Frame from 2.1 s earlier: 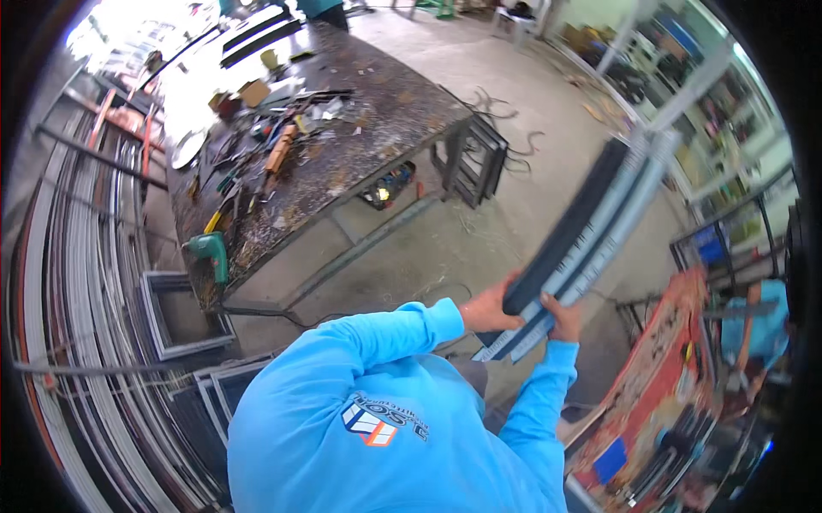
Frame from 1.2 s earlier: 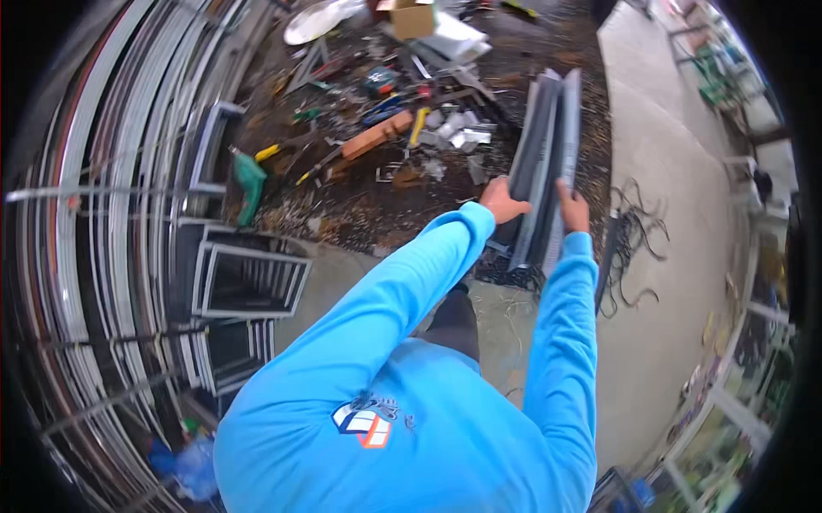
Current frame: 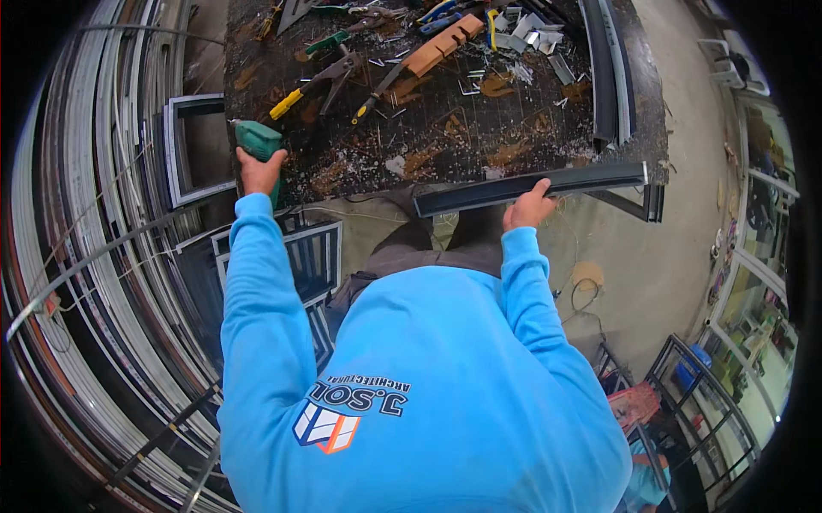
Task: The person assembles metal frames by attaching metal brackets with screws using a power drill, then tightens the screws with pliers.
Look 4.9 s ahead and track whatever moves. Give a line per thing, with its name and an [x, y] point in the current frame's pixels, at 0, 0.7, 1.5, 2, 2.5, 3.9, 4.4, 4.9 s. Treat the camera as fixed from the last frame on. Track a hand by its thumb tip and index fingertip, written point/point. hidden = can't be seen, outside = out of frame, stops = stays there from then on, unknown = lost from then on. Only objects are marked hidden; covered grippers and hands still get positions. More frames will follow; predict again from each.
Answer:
green power drill: [259, 141] [272, 195] [348, 193] [347, 187] [348, 210] [357, 209] [359, 215] [350, 234]
dark gray metal frame profile: [529, 186] [493, 176] stops
left hand: [282, 151]/[236, 148] [273, 224]/[263, 207] [334, 234]/[321, 189] [334, 226]/[327, 177] [336, 242]/[319, 195] [344, 253]/[331, 199] [348, 258]/[335, 202] [340, 277]/[328, 220]
right hand: [550, 179]/[548, 183] [480, 197]/[502, 192] [423, 199]/[420, 171] stops

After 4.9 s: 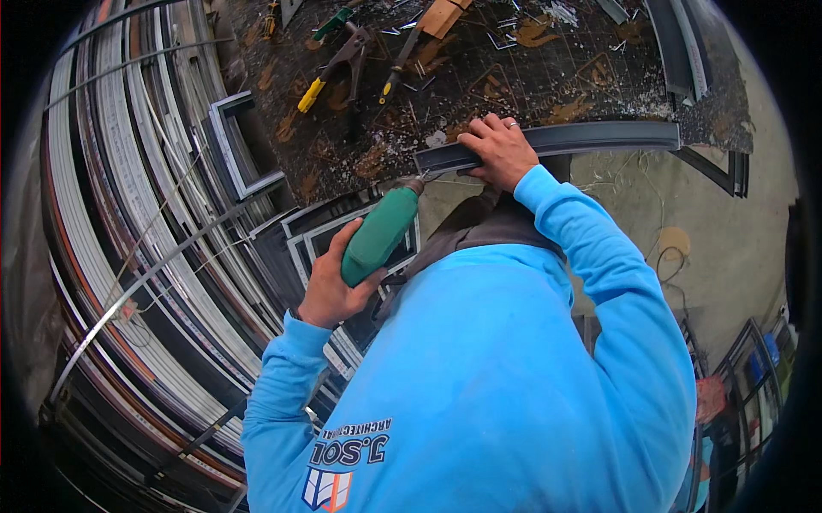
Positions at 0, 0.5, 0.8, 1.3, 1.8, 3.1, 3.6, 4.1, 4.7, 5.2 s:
green power drill: [379, 235] [339, 184] [349, 219] [361, 201] [489, 169] [477, 159] [504, 168] [511, 187] [487, 197] [506, 198]
dark gray metal frame profile: [550, 140] [549, 141] [548, 137] [499, 143] [487, 147] [487, 143] [488, 142] [484, 141] [476, 140] [473, 142]
left hand: [381, 272]/[361, 217] [338, 195]/[333, 166] [343, 244]/[333, 210] [349, 252]/[326, 177] [451, 217]/[451, 138] [446, 190]/[437, 127] [458, 206]/[460, 129] [460, 224]/[473, 148] [441, 237]/[454, 167] [447, 226]/[478, 161]
right hand: [476, 171]/[464, 139] [476, 171]/[463, 141] [479, 170]/[458, 138] [456, 162]/[436, 144] [414, 171]/[408, 152] [428, 149]/[419, 138] [413, 170]/[400, 158] [436, 163]/[420, 148] [401, 167]/[391, 153] [421, 166]/[409, 145]

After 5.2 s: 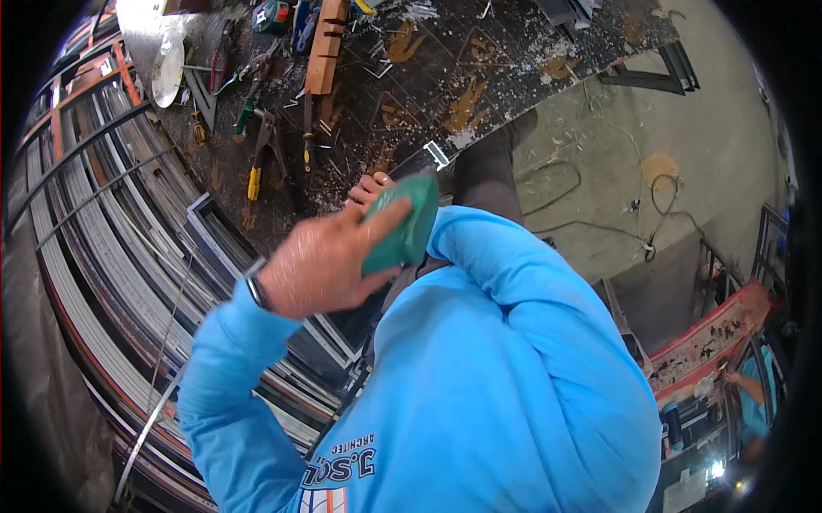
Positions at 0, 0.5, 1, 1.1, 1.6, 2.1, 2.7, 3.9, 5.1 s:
green power drill: [402, 224] [269, 287] [272, 228] [268, 228] [275, 232] stops
dark gray metal frame profile: [411, 167] [415, 172] [478, 131] [488, 132] [513, 98] [512, 109] [507, 110] [512, 106] [516, 100]
metal file with yellow-black handle: [308, 122] [308, 122] [308, 122] [308, 122] [321, 144] [415, 223] [416, 213] [427, 206] [411, 212]
left hand: [380, 264]/[385, 195] [276, 330]/[273, 281] [313, 228]/[270, 225] [311, 221]/[273, 215] [328, 176]/[321, 165] [407, 242]/[409, 240] [413, 218]/[417, 217] [418, 221]/[419, 224] [413, 236]/[411, 221]
right hand: [373, 208]/[355, 194] [440, 171]/[413, 156] [450, 171]/[410, 157] [459, 177]/[418, 159] [456, 155]/[435, 151] [486, 158]/[455, 147] [485, 154]/[453, 144] [488, 154]/[457, 143] [488, 161]/[445, 145]

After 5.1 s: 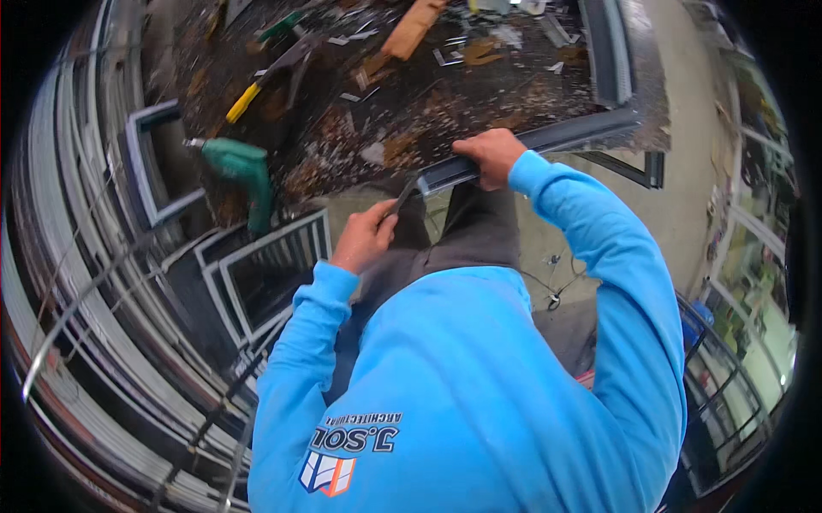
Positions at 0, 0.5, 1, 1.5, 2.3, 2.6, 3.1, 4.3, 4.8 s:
dark gray metal frame profile: [533, 141] [530, 130] [596, 35] [576, 138] [606, 125] [599, 124] [595, 110] [601, 110] [606, 116]
metal file with yellow-black handle: [402, 198] [384, 194] [457, 102] [505, 127] [490, 206] [515, 197] [501, 185] [499, 174] [505, 160]
left hand: [393, 222]/[392, 206] [363, 215]/[371, 190] [472, 163]/[450, 120] [495, 176]/[485, 149] [458, 226]/[466, 219] [503, 210]/[508, 207] [500, 185]/[497, 189] [496, 182]/[492, 184] [471, 187]/[484, 164]
right hand: [483, 179]/[451, 150] [456, 168]/[441, 147] unknown

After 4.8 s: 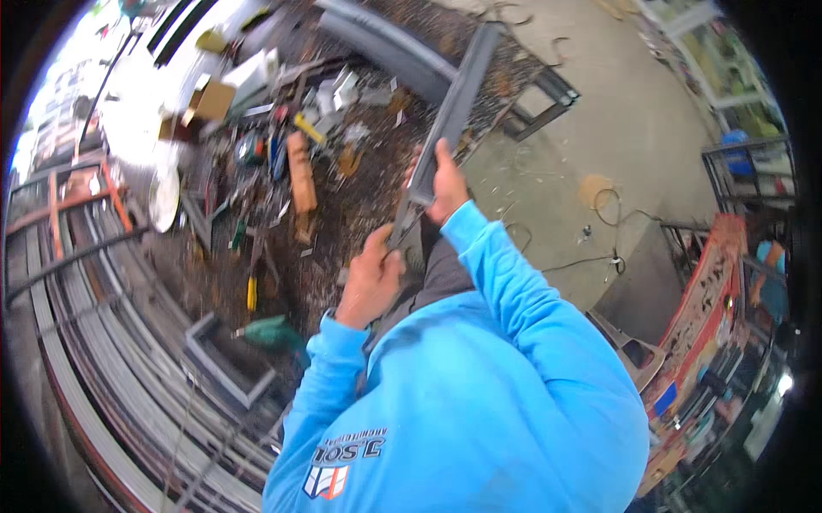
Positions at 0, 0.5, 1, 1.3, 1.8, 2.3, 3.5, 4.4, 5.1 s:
dark gray metal frame profile: [455, 113] [455, 115] [455, 114] [452, 113] [455, 112] [454, 121] [465, 126] [391, 252] [388, 269]
metal file with yellow-black handle: [399, 224] [396, 232] [391, 229] [390, 227] [384, 227] [384, 230] hidden [283, 176] [283, 176]
left hand: [393, 260]/[392, 238] [395, 261]/[390, 233] [392, 257]/[386, 229] [390, 256]/[384, 229] [386, 249]/[377, 224] [386, 250]/[378, 226] [342, 241]/[337, 217] [362, 310]/[346, 286] [280, 231]/[268, 220]
right hand: [444, 142]/[417, 150] [439, 145]/[413, 153] [434, 145]/[410, 154] [432, 143]/[407, 151] [425, 151]/[405, 155] [422, 159]/[403, 161] [435, 165]/[416, 177] [442, 210]/[411, 201] [392, 108]/[398, 110]

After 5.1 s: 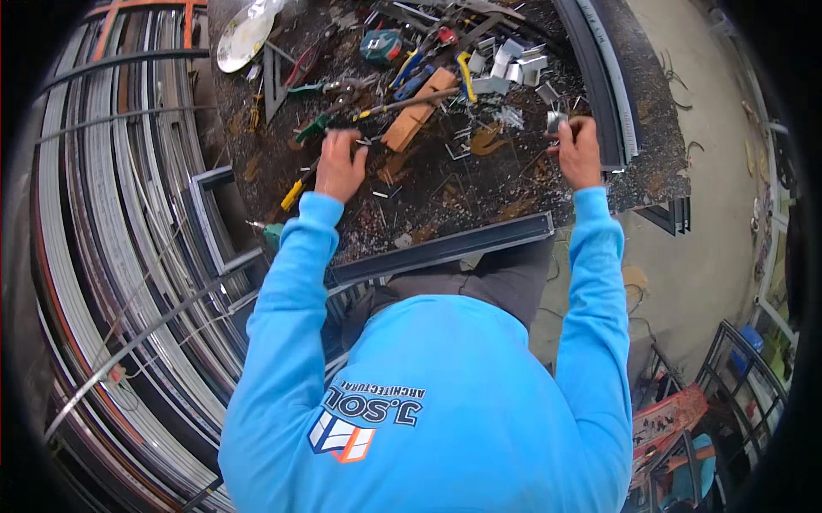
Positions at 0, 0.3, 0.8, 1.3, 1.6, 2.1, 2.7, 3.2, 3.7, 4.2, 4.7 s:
metal file with yellow-black handle: [408, 103] [414, 100] [442, 177] stops
small silver angle bracket: [556, 123] [511, 166] [500, 181] [480, 168] [492, 172] [471, 174] [472, 187] [474, 196] [471, 184] stops
green-handled locking pliers: [324, 119] [324, 119] [324, 119] [324, 119] [343, 93] [405, 211] [409, 212] [413, 215] [415, 201] [416, 196] [421, 194]
left hand: [365, 153]/[358, 134] [386, 120]/[384, 99] [387, 193]/[369, 168] [344, 122]/[326, 85] [331, 114]/[330, 77] [384, 246]/[391, 219] [383, 240]/[400, 206] [388, 244]/[401, 208] [389, 221]/[404, 191] [395, 214]/[409, 187] [398, 211]/[409, 188]
right hand: [559, 123]/[561, 126] [519, 175]/[516, 162] [498, 178]/[487, 174] [479, 166]/[479, 174] [487, 174]/[486, 160] [468, 175]/[466, 167] [467, 187]/[462, 181] [467, 194]/[463, 199] [464, 185]/[461, 191] [464, 181]/[462, 186] [467, 179]/[463, 188]

